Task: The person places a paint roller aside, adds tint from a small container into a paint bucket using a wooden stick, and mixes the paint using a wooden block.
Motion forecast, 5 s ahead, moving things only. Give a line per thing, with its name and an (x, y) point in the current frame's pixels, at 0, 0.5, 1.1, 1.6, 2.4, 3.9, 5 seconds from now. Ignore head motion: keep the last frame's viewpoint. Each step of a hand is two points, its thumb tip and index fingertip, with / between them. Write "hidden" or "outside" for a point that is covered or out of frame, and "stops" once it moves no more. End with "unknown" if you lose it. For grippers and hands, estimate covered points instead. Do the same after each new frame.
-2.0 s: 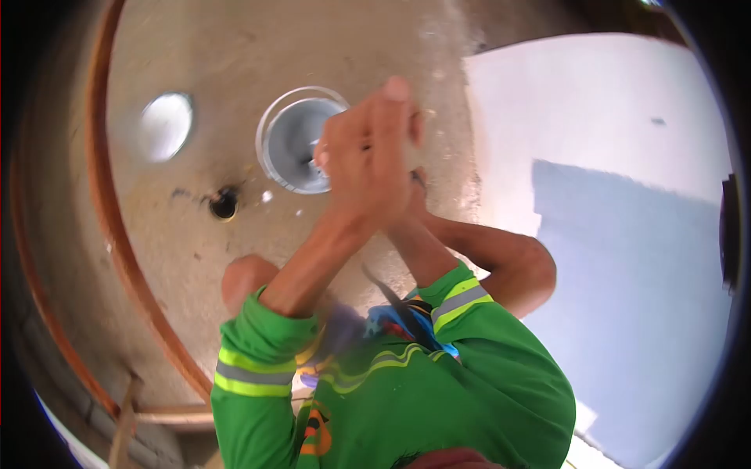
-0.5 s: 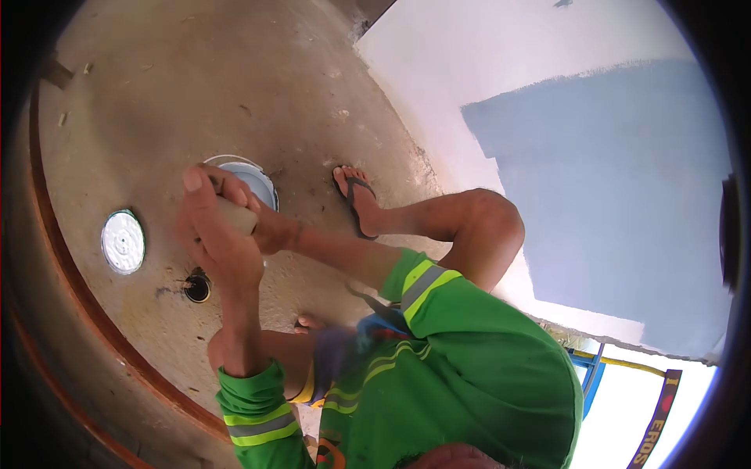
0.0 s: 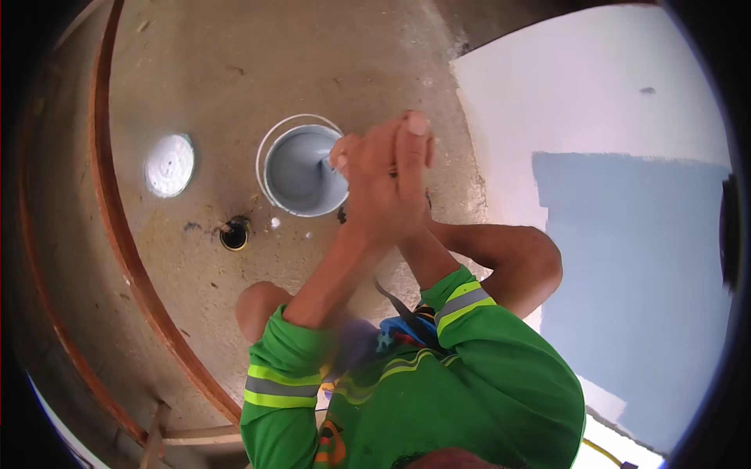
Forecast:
long wooden stirring stick: (333, 164) (307, 156) (336, 185) (310, 164) (302, 162) (320, 169) (323, 188)
left hand: (413, 116)/(417, 159) (367, 104)/(375, 137) (387, 122)/(395, 151) (354, 111)/(372, 138) (357, 106)/(370, 134) (386, 123)/(392, 147) (369, 137)/(375, 156)
right hand: (337, 163)/(335, 155) (301, 152)/(299, 157) (323, 173)/(323, 174) (304, 155)/(304, 159) (293, 158)/(293, 162) (311, 160)/(313, 163) (324, 183)/(322, 187)

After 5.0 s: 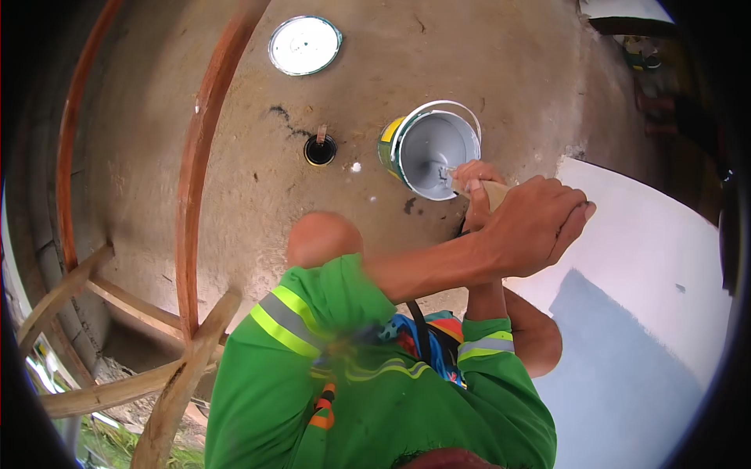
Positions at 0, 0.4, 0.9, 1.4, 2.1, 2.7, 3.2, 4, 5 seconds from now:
long wooden stirring stick: (493, 192) (501, 190) (486, 159) (484, 191) (473, 180) (493, 183) (492, 159) (487, 158) (489, 198)
left hand: (584, 205)/(570, 214) (594, 216)/(576, 224) (595, 189)/(577, 199) (599, 215)/(584, 215) (588, 198)/(568, 210) (594, 200)/(568, 216) (595, 186)/(570, 205) (594, 178)/(569, 195) (593, 212)/(571, 230)
right hand: (473, 182)/(470, 184) (481, 174)/(478, 176) (458, 151)/(457, 149) (465, 183)/(463, 183) (450, 168)/(448, 171) (472, 165)/(471, 170) (471, 142)/(466, 144) (466, 143)/(465, 146) (467, 188)/(467, 189)

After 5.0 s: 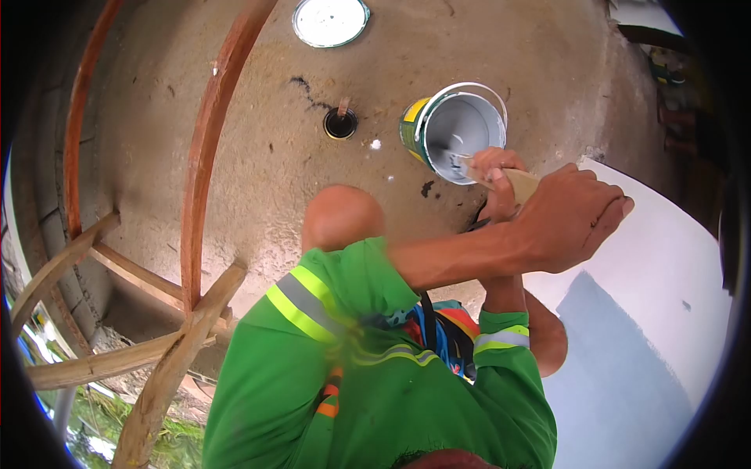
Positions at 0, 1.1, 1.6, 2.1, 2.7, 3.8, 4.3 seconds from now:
long wooden stirring stick: (518, 184) (506, 155) (584, 223) (505, 123) (521, 176) (509, 172) (518, 182)
left hand: (623, 209)/(599, 225) (619, 189)/(595, 202) (596, 352)/(620, 358) (643, 200)/(624, 176) (617, 221)/(593, 226) (618, 210)/(594, 219) (625, 210)/(599, 219)
right hand: (493, 172)/(493, 173) (479, 137)/(479, 135) (598, 235)/(594, 229) (523, 117)/(517, 119) (499, 158)/(491, 155) (482, 159)/(480, 161) (497, 162)/(493, 167)

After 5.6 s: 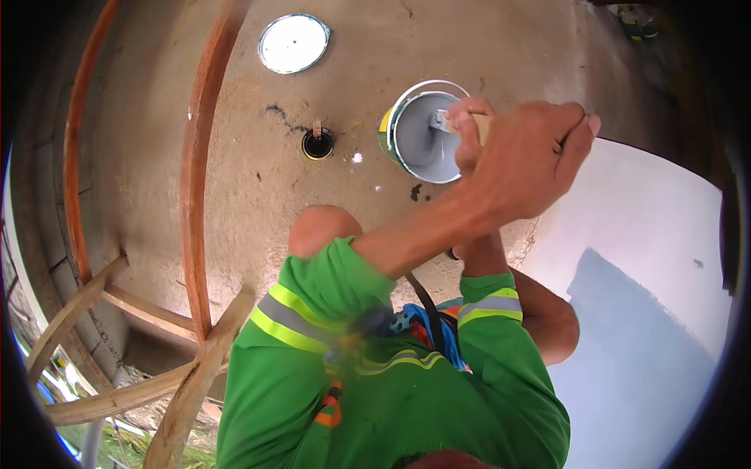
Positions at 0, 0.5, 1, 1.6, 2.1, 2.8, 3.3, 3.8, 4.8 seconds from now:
long wooden stirring stick: (481, 127) (471, 157) (492, 154) (473, 165) (479, 159) (486, 163) (490, 170) (499, 175) (496, 146)
left hand: (588, 129)/(560, 153) (588, 160)/(560, 182) (592, 160)/(567, 178) (591, 179)/(564, 194) (593, 165)/(562, 187) (597, 159)/(573, 179) (603, 181)/(577, 192) (623, 193)/(591, 204) (602, 156)/(576, 174)
right hand: (459, 115)/(455, 115) (446, 150)/(441, 149) (472, 144)/(467, 145) (447, 157)/(448, 157) (458, 151)/(456, 149) (463, 156)/(464, 158) (467, 163)/(467, 161) (477, 160)/(475, 162) (469, 135)/(468, 137)

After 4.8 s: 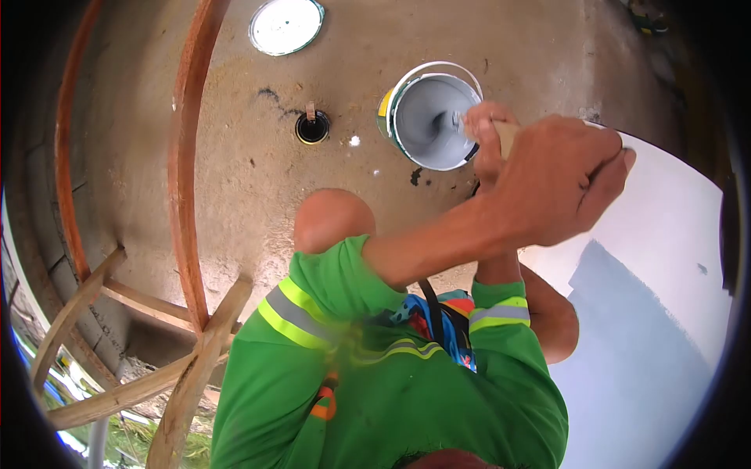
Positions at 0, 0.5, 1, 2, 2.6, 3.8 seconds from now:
long wooden stirring stick: (503, 136) (474, 116) (489, 173) (486, 126) (483, 175) (546, 149)
left hand: (623, 159)/(593, 176) (614, 136)/(584, 159) (615, 217)/(589, 220) (613, 165)/(584, 174) outside outside
right hand: (473, 121)/(472, 124) (451, 102)/(444, 104) (464, 150)/(460, 157) (475, 142)/(469, 141) (456, 147)/(447, 150) (519, 132)/(516, 134)

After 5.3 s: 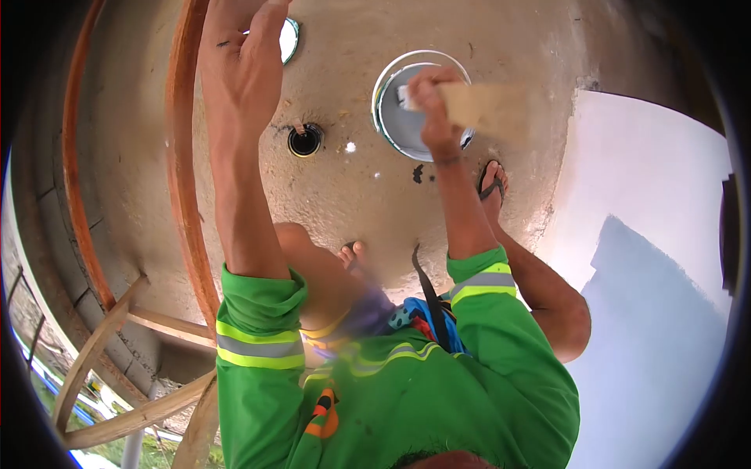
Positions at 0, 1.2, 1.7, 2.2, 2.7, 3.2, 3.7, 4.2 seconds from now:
long wooden stirring stick: (458, 103) (460, 122) (500, 99) (483, 116) (481, 77) (464, 79) (466, 95) (533, 121)
left hand: outside outside outside outside/(276, 8) outside outside outside outside
right hand: (428, 86)/(423, 95) (433, 102)/(432, 105) (466, 80)/(466, 87) (446, 112)/(448, 115) (444, 72)/(445, 76) (422, 84)/(428, 79) (434, 86)/(437, 91) (502, 100)/(495, 106)

